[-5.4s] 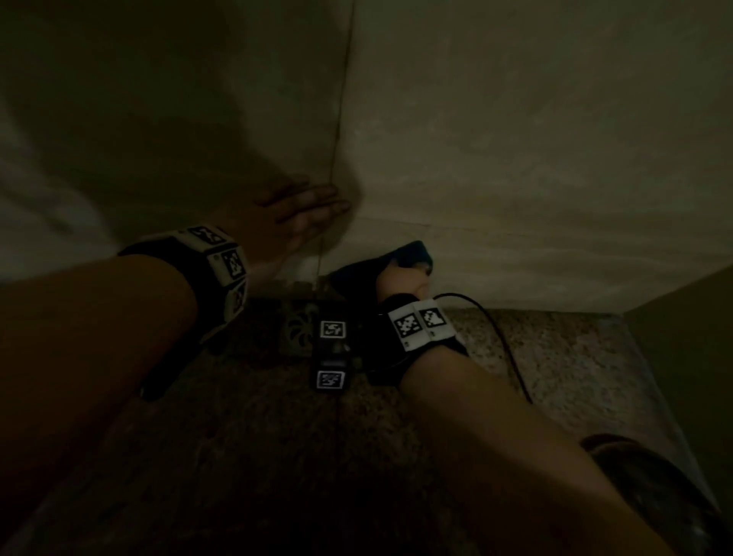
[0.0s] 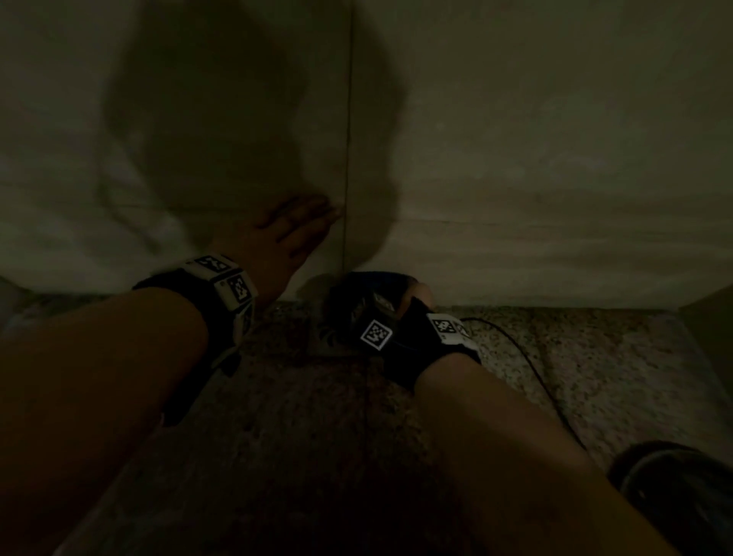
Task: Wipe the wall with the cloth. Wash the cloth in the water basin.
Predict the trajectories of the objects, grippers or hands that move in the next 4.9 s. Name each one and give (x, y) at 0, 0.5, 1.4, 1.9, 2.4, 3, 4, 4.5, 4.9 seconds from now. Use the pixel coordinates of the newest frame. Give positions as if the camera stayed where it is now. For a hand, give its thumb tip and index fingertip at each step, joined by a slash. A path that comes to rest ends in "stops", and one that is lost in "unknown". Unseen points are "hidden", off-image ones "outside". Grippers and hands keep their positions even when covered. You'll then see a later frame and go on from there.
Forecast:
dark blue cloth: (372, 289) (444, 298) (704, 335) outside outside outside outside outside outside
left hand: (285, 270)/(325, 226) (360, 281)/(373, 239) (601, 283)/(598, 253) outside/(714, 378) outside (727, 554)/(708, 527) outside/(732, 513) outside outside
right hand: (399, 281)/(400, 288) (467, 268)/(449, 277) (624, 303)/(620, 276) outside outside outside outside outside outside

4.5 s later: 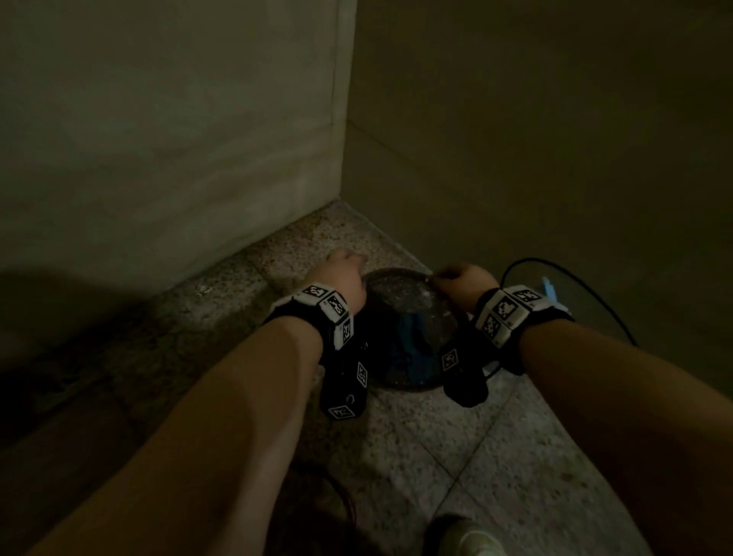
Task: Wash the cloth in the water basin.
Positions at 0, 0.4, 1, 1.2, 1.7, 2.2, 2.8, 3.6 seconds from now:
light blue spray bottle: (547, 293) (547, 293) (547, 293) (521, 340) (531, 327) (477, 283) (452, 279) (432, 274)
left hand: (360, 278)/(362, 251) (388, 266)/(389, 226) (409, 285)/(411, 253) (409, 284)/(410, 256) (407, 293)/(409, 265) (400, 292)/(404, 260) (386, 297)/(387, 267) (379, 302)/(378, 272)
right hand: (435, 274)/(432, 282) (510, 258)/(522, 243) (535, 307)/(567, 297) (538, 309)/(553, 311) (551, 297)/(563, 289) (496, 256)/(506, 245) (462, 255)/(470, 241) (446, 249)/(450, 237)

